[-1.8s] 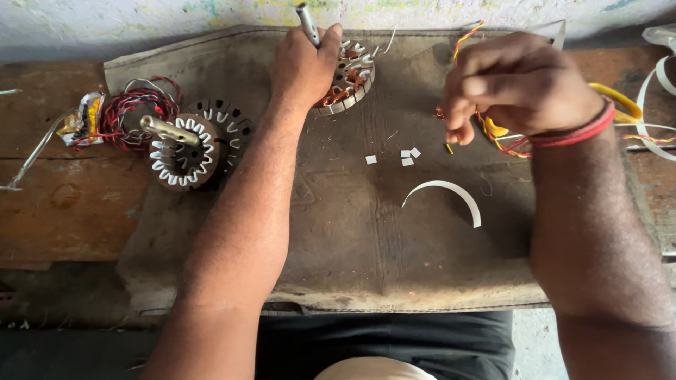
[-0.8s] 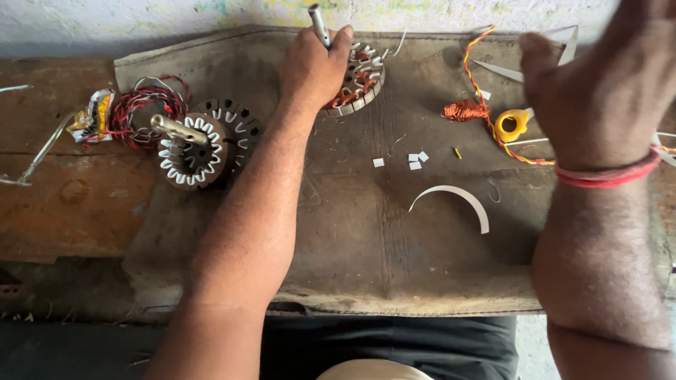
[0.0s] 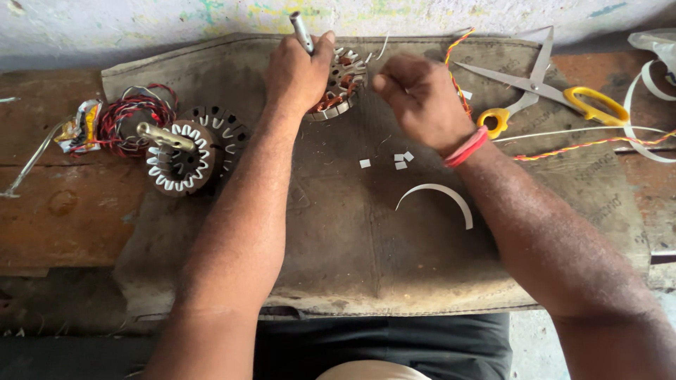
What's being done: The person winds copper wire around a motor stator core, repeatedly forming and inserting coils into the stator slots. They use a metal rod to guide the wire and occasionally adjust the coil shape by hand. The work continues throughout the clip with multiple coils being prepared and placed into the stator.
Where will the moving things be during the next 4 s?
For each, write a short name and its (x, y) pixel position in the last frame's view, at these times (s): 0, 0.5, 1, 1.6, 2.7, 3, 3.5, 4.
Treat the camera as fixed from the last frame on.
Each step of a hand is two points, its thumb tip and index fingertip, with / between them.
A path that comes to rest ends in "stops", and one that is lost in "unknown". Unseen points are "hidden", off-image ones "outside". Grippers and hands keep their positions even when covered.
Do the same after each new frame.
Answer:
right hand: (373, 88)/(379, 90) (388, 77)/(386, 89) (385, 88)/(384, 108) (363, 131)/(358, 122) (368, 138)/(362, 148) (435, 52)/(425, 63) (421, 128)/(426, 142) (531, 5)/outside

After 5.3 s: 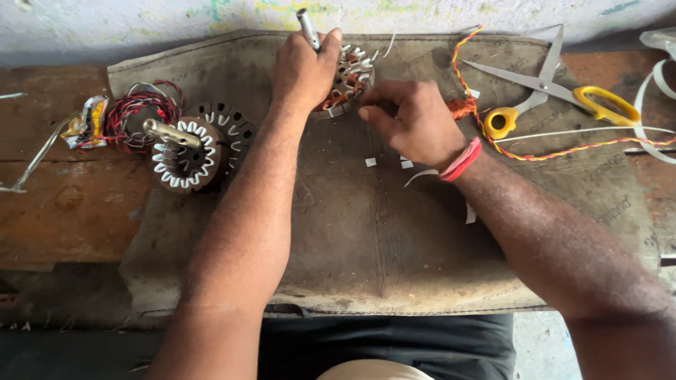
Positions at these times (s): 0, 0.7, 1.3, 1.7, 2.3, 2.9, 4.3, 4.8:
right hand: (369, 113)/(368, 104) (396, 133)/(386, 138) (405, 127)/(395, 135) (396, 93)/(393, 95) (373, 126)/(363, 123) (386, 124)/(375, 132) outside (380, 105)/(389, 58)

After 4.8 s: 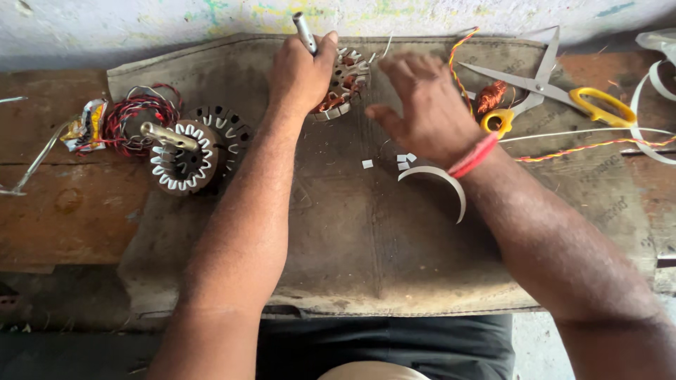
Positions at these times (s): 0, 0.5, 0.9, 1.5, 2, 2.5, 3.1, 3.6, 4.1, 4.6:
right hand: (374, 106)/(382, 60) (375, 80)/(378, 86) (378, 120)/(379, 124) (381, 93)/(390, 105) (393, 107)/(391, 121) (420, 80)/(421, 108) (365, 126)/(364, 116) (412, 82)/(398, 82) (392, 103)/(386, 106) (373, 120)/(367, 125)

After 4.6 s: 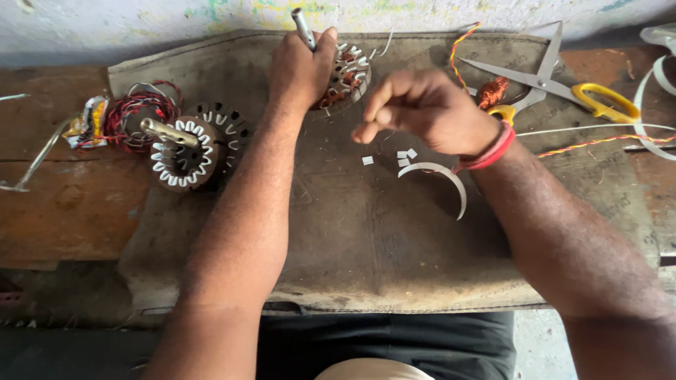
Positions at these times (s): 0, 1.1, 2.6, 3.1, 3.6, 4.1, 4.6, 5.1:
copper wire bundle: (491, 92) (491, 92) (491, 92) (491, 92) (452, 54) (419, 71) (416, 39) (391, 24)
copper-wound stator with steel shaft: (333, 78) hidden (330, 79) (333, 82) (314, 82) stops
left hand: (330, 30)/(322, 47) (330, 31)/(318, 43) (330, 33)/(321, 51) (335, 33)/(315, 43) (378, 32)/outside (425, 83)/(425, 49) (410, 56)/(399, 40) (383, 35)/(375, 27)
right hand: (373, 116)/(367, 121) (413, 72)/(427, 72) (459, 73)/(453, 93) (497, 54)/(527, 51) (460, 66)/(456, 42) (436, 55)/(438, 53) (432, 64)/(402, 42) (422, 73)/(423, 78)

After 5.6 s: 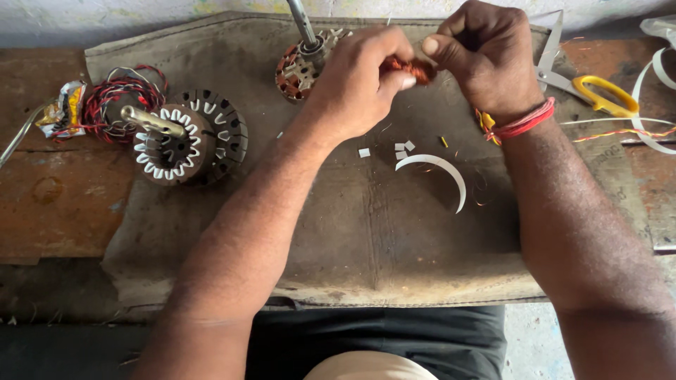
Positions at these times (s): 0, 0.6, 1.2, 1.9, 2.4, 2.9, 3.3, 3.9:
copper wire bundle: (412, 70) (393, 6) (388, 9) (420, 38) (427, 52) (416, 25) (409, 17) (424, 35)
left hand: (411, 74)/(402, 57) (373, 18)/(361, 6) (385, 23)/(369, 15) (394, 44)/(387, 36) (397, 55)/(392, 48) (384, 32)/(379, 26) (394, 28)/(384, 23) (396, 39)/(390, 32)
right hand: (427, 42)/(441, 53) (412, 52)/(414, 62) (406, 62)/(400, 73) (423, 58)/(422, 64) (417, 63)/(416, 65) (416, 68)/(413, 85) (422, 64)/(418, 85) (415, 62)/(416, 83)

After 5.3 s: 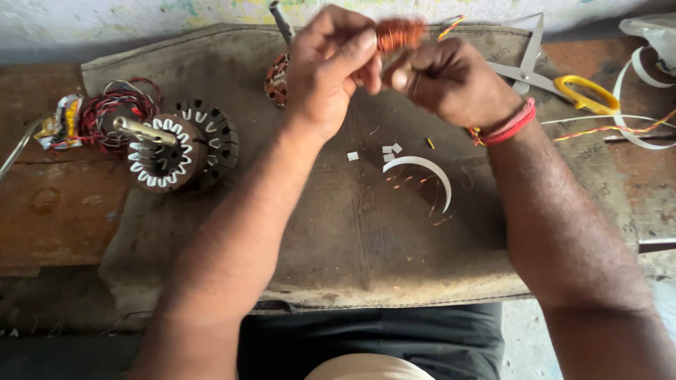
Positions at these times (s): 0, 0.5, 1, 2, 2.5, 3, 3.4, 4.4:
copper wire bundle: (398, 35) (411, 58) (388, 31) (417, 79) (422, 96) (421, 99) (395, 24) (400, 22)
left hand: (378, 45)/(372, 38) (383, 58)/(378, 53) (363, 41)/(362, 35) (383, 67)/(381, 60) (391, 82)/(389, 73) (392, 80)/(388, 71) (369, 35)/(364, 30) (373, 33)/(364, 30)
right hand: (403, 80)/(406, 91) (408, 72)/(408, 81) (402, 76)/(399, 95) (413, 69)/(413, 74) (419, 57)/(420, 74) (421, 48)/(424, 68) (402, 81)/(398, 92) (415, 77)/(404, 76)

